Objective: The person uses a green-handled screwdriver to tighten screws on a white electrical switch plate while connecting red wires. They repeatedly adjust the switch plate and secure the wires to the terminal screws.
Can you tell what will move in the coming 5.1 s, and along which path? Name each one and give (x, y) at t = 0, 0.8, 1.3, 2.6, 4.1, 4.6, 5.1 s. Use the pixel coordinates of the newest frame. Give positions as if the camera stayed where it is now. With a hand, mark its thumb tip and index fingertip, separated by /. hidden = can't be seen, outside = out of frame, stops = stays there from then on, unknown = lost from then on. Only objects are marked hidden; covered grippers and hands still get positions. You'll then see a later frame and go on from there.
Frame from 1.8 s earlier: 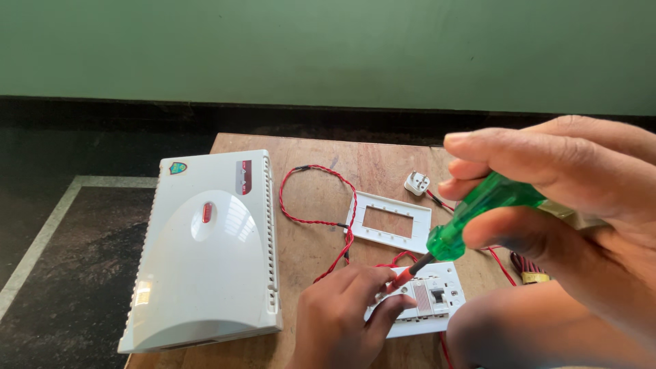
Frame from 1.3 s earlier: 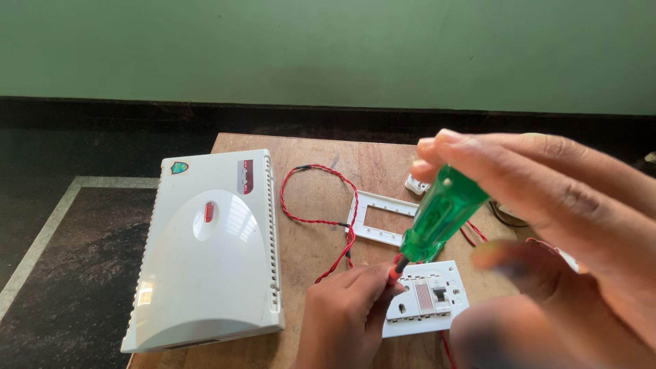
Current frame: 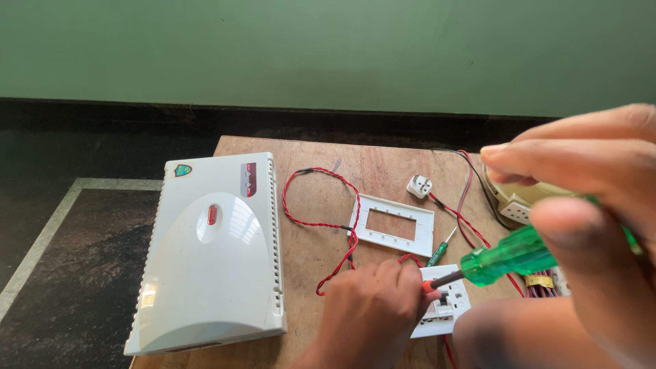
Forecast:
large green-handled screwdriver: (490, 263) (455, 232) (450, 245) (424, 219) (449, 260) (434, 225) (417, 216)
left hand: (435, 291)/(400, 294) (423, 279)/(414, 261) (411, 273)/(434, 282) (442, 285)/(388, 278) (444, 345)/(393, 291) (452, 281)/(402, 279) (441, 271)/(414, 266)
right hand: (545, 217)/(513, 150) (492, 205)/(481, 148) (444, 184)/(467, 150) (436, 101)/(419, 125) (538, 166)/(473, 162) (451, 101)/(405, 116) (429, 72)/(428, 109)

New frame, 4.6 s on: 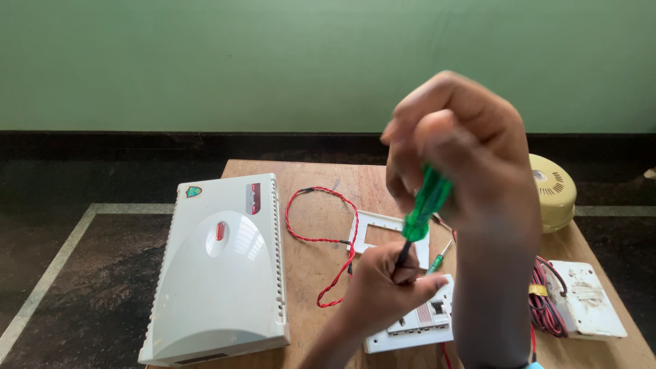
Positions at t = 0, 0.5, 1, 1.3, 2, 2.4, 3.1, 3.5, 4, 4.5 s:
large green-handled screwdriver: (416, 223) (402, 218) (402, 229) (401, 237) (398, 229) (459, 278) (450, 254) (424, 233) (422, 246) (413, 217)
left hand: (442, 281)/(395, 280) (431, 271)/(406, 267) (413, 340)/(377, 307) (437, 264)/(400, 235) (432, 256)/(406, 235) (442, 341)/(426, 322) (431, 333)/(420, 302) (447, 268)/(412, 265) (428, 312)/(411, 281) (443, 280)/(395, 270)
right hand: (407, 115)/(377, 129) (397, 94)/(401, 123) (432, 197)/(414, 252) (389, 102)/(376, 142) (385, 95)/(389, 136) (545, 129)/(474, 164) (557, 144)/(492, 173) (467, 106)/(449, 148) (491, 128)/(454, 159) (442, 166)/(415, 158)

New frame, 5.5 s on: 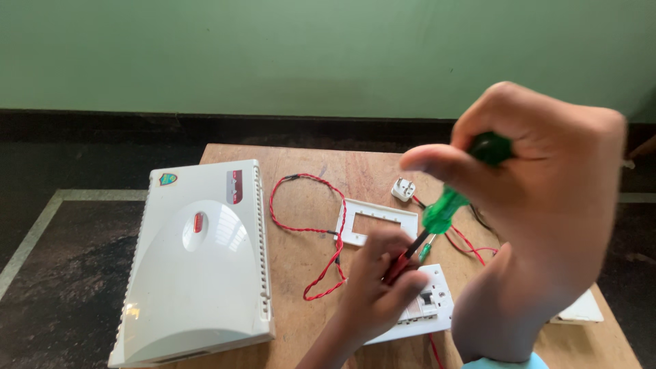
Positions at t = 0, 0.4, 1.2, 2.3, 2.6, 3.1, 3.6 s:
large green-handled screwdriver: (440, 217) (424, 243) (421, 239) (422, 237) (450, 244) (437, 217) (371, 199)
left hand: (434, 276)/(412, 259) (404, 279)/(408, 275) (377, 268)/(383, 264) (409, 271)/(403, 261) (415, 282)/(421, 265) (424, 284)/(402, 245) (373, 245)/(385, 243)
right hand: (421, 160)/(471, 149) (463, 207)/(423, 151) (409, 203)/(422, 145) (427, 215)/(466, 171) (478, 237)/(427, 160) (462, 185)/(457, 137) (439, 181)/(413, 133)

